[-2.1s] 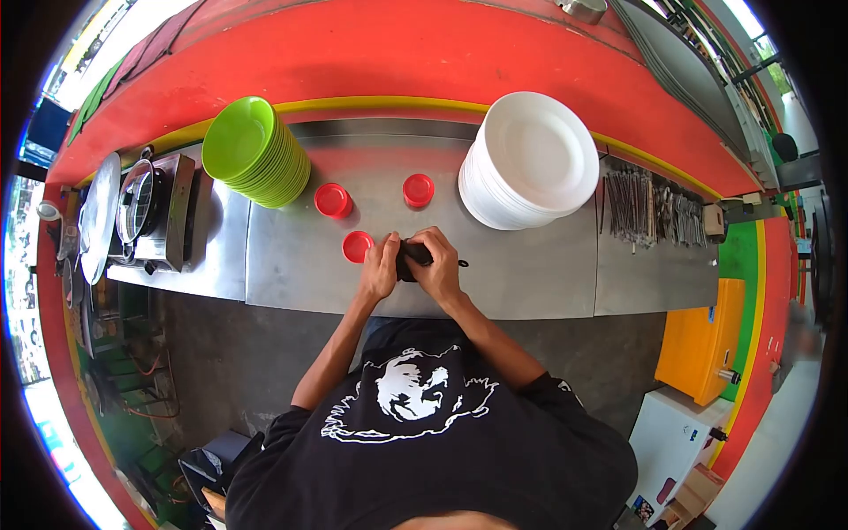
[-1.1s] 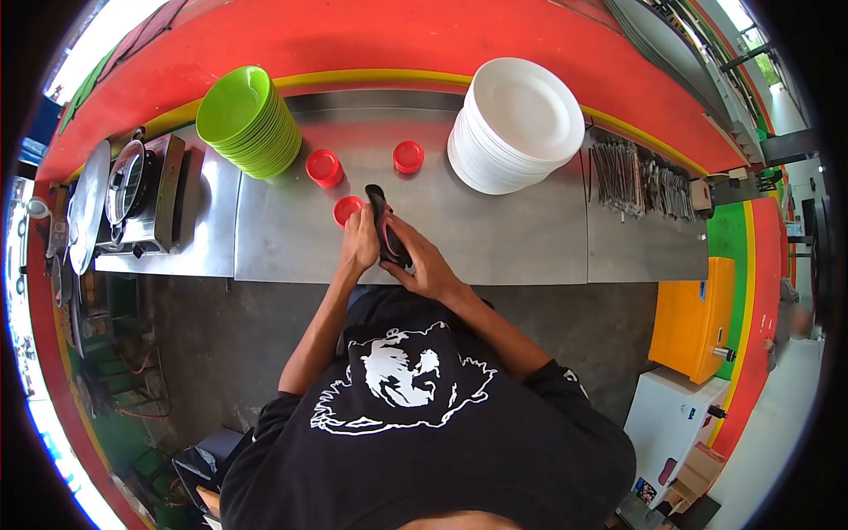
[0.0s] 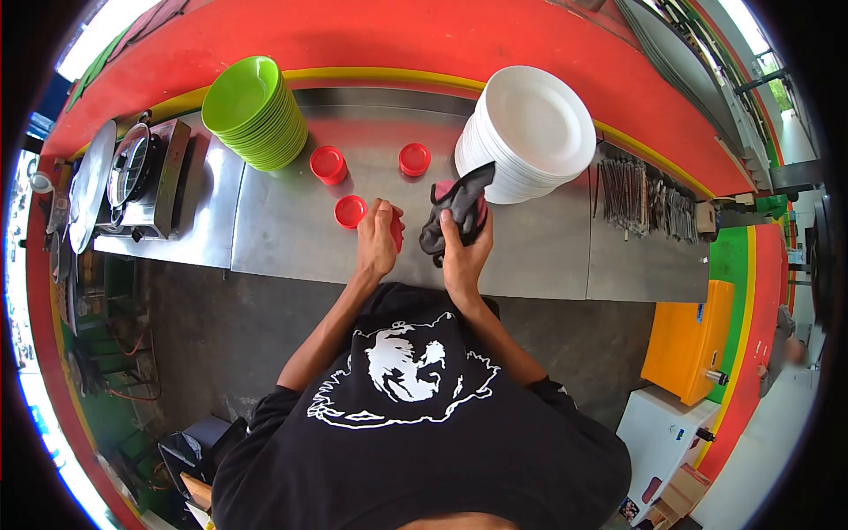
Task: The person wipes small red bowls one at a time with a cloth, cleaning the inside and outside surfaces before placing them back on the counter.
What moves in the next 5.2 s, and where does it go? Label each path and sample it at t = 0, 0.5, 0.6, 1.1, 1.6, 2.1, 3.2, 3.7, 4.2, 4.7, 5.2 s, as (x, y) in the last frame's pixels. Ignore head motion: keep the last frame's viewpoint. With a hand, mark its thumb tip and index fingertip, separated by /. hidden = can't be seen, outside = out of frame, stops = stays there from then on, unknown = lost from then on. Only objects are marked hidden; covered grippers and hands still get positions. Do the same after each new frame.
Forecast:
gray and pink cloth: (456, 211) (407, 209) (409, 215) (400, 255) (398, 253) (401, 273) (411, 278) (417, 270) (417, 243) (420, 247) (379, 251)
small red bowl: (396, 231) (389, 226) (387, 225) (379, 220) (384, 234) hidden (390, 273) (394, 265) (397, 239) (373, 228) (356, 225)
left hand: (385, 202)/(398, 218) (372, 202)/(390, 216) (380, 208)/(389, 220) (368, 212)/(383, 216) (368, 204)/(388, 223) (397, 230)/(380, 251) (398, 228)/(383, 261) (403, 229)/(383, 258) (390, 222)/(411, 232) (385, 245)/(361, 208) (358, 233)/(335, 208)
right hand: (439, 213)/(458, 192) (393, 263)/(390, 230) (392, 263)/(392, 232) (407, 242)/(389, 233) (390, 262)/(397, 227) (406, 237)/(393, 249) (401, 244)/(401, 267) (413, 228)/(404, 253) (413, 230)/(412, 228) (415, 222)/(415, 213) (368, 226)/(372, 210)

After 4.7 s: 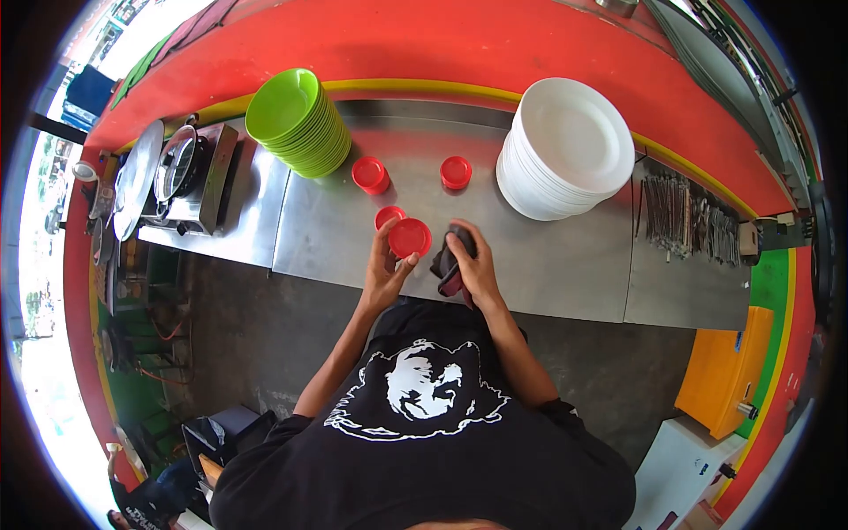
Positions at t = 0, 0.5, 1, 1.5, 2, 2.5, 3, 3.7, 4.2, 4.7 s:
gray and pink cloth: (453, 260) (414, 262) (406, 250) (404, 245) (413, 250) (456, 226) (462, 208) (474, 199) (434, 224) (373, 226)
small red bowl: (408, 238) (393, 235) (389, 222) (389, 218) stops
small red bowl: (456, 172) (456, 172) (456, 172) (456, 172) (456, 172) (456, 172) (456, 170) (464, 181) (423, 226) (409, 227)
left hand: (418, 256)/(397, 218) (395, 243)/(374, 217) (391, 231)/(374, 206) (391, 227)/(374, 201) (378, 216)/(370, 194) (432, 170)/(431, 168) (443, 158)/(444, 160) (444, 174)/(450, 175) (414, 187)/(435, 204) (370, 193)/(395, 209)
right hand: (450, 235)/(451, 226) (404, 237)/(409, 221) (401, 227)/(409, 224) (399, 220)/(409, 221) (411, 224)/(427, 224) (458, 199)/(476, 194) (454, 181)/(474, 168) (472, 176)/(480, 173) (426, 207)/(445, 191) (376, 239)/(381, 216)

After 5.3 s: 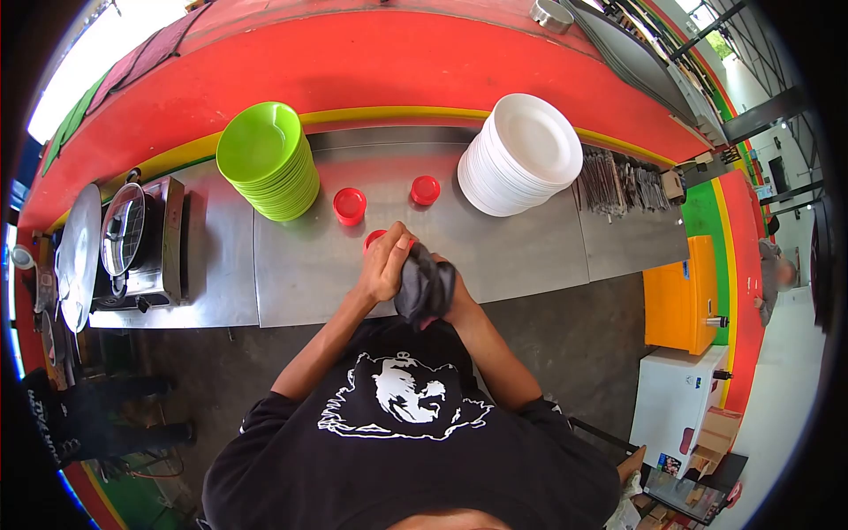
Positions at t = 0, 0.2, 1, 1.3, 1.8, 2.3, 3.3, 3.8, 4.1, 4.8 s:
gray and pink cloth: (424, 286) (432, 264) (431, 241) (415, 265) (413, 244) (408, 247) (395, 253) (399, 250) (401, 250) (406, 244)
small red bowl: (404, 251) (400, 253) (413, 237) (405, 241) (403, 235) (396, 245) (382, 263) (390, 251) (392, 252) (391, 242)
left hand: (404, 238)/(409, 246) (391, 227)/(410, 239) (410, 226)/(409, 240) (411, 237)/(395, 243) (399, 226)/(403, 232) (394, 227)/(401, 249) (376, 236)/(386, 257) (379, 235)/(380, 256) (384, 233)/(383, 250) (382, 230)/(394, 244)
right hand: (420, 264)/(408, 266) (441, 244)/(436, 228) (424, 242)/(434, 218) (420, 254)/(419, 226) (412, 242)/(419, 222) (410, 246)/(413, 224) (398, 260)/(395, 239) (397, 251)/(400, 228) (401, 256)/(402, 233) (398, 248)/(406, 232)

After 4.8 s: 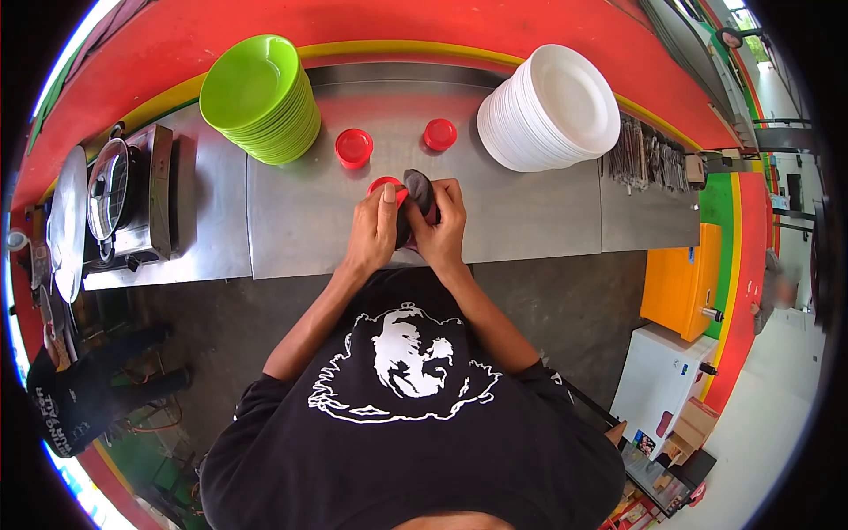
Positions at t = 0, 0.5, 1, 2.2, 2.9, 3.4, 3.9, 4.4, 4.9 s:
gray and pink cloth: (417, 203) (400, 201) (380, 219) (395, 226) (391, 229) (389, 236) (418, 258) (439, 267) (443, 254)
small red bowl: (400, 197) (388, 191) (376, 186) (385, 201) (386, 200) (380, 202) (380, 216) (422, 219) (427, 214)
left hand: (391, 187)/(404, 201) (381, 186)/(392, 196) (349, 177)/(389, 182) (369, 178)/(411, 193) (372, 180)/(405, 195) (371, 180)/(392, 188) (380, 187)/(389, 201) (418, 193)/(427, 209) (408, 188)/(422, 203)
right hand: (408, 206)/(418, 189) (393, 206)/(410, 200) (382, 224)/(381, 205) (381, 254)/(392, 215) (381, 246)/(395, 221) (381, 249)/(393, 230) (412, 253)/(412, 236) (451, 217)/(437, 231) (458, 180)/(438, 207)

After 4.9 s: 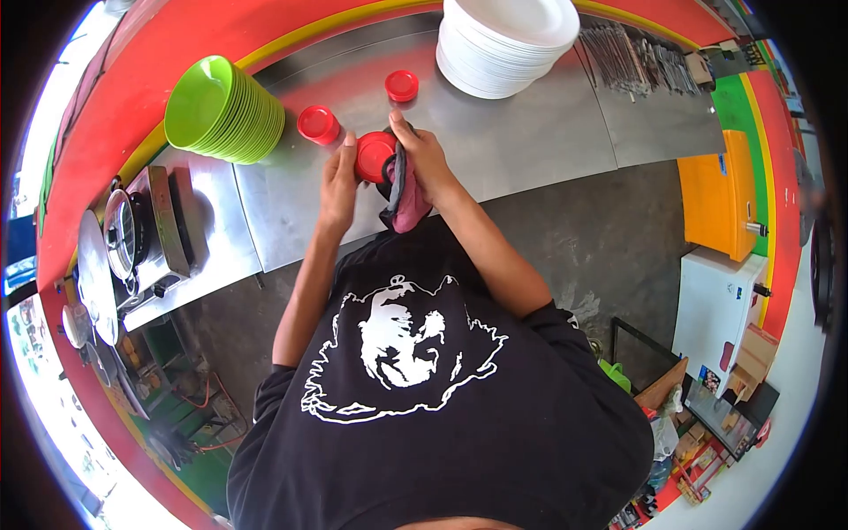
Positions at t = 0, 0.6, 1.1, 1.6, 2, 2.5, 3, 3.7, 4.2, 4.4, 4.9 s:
gray and pink cloth: (404, 192) (381, 171) (372, 141) (364, 176) (386, 208) (384, 180) (385, 177) (421, 135) (425, 126) (426, 118) (432, 113)
small red bowl: (375, 156) (356, 142) (342, 154) (351, 172) (353, 165) (357, 155) stops
left hand: (348, 137)/(372, 149) (326, 116)/(357, 142) (308, 125)/(341, 154) (328, 155)/(340, 191) (359, 188)/(355, 173) (361, 171)/(339, 137) (363, 172)/(345, 139) (375, 81)/(385, 84) (383, 79)/(387, 86) stops
right hand: (394, 113)/(386, 147) (358, 102)/(370, 131) (380, 93)/(381, 105) (351, 142)/(366, 146) (364, 157)/(365, 170) (363, 149)/(377, 149) (368, 151)/(385, 152) (408, 101)/(428, 88) (404, 98)/(422, 77) (410, 88)/(420, 78) (418, 82)/(426, 89)

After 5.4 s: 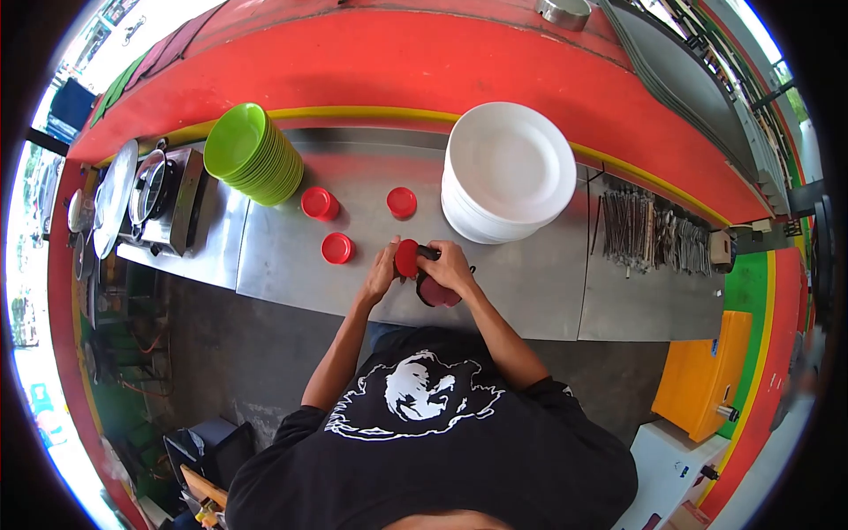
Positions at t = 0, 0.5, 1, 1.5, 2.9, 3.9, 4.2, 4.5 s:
gray and pink cloth: (436, 281) (429, 278) (406, 308) (405, 314) (453, 316) (473, 326) (472, 317) (468, 330)
small red bowl: (407, 258) (392, 261) (396, 269) (401, 278) (448, 276) (466, 282) (471, 283) (449, 315)
left hand: (391, 237)/(414, 256) (374, 242)/(400, 251) (389, 273)/(391, 271) (385, 270)/(404, 276) (446, 255)/(441, 280) (486, 276)/(466, 299) (459, 265)/(464, 292) (468, 279)/(459, 302)
right hand: (418, 259)/(425, 257) (436, 247)/(439, 243) (402, 303)/(399, 285) (404, 332)/(406, 305) (467, 274)/(457, 287) (493, 278)/(477, 291) (502, 276)/(480, 286) (482, 280)/(468, 299)

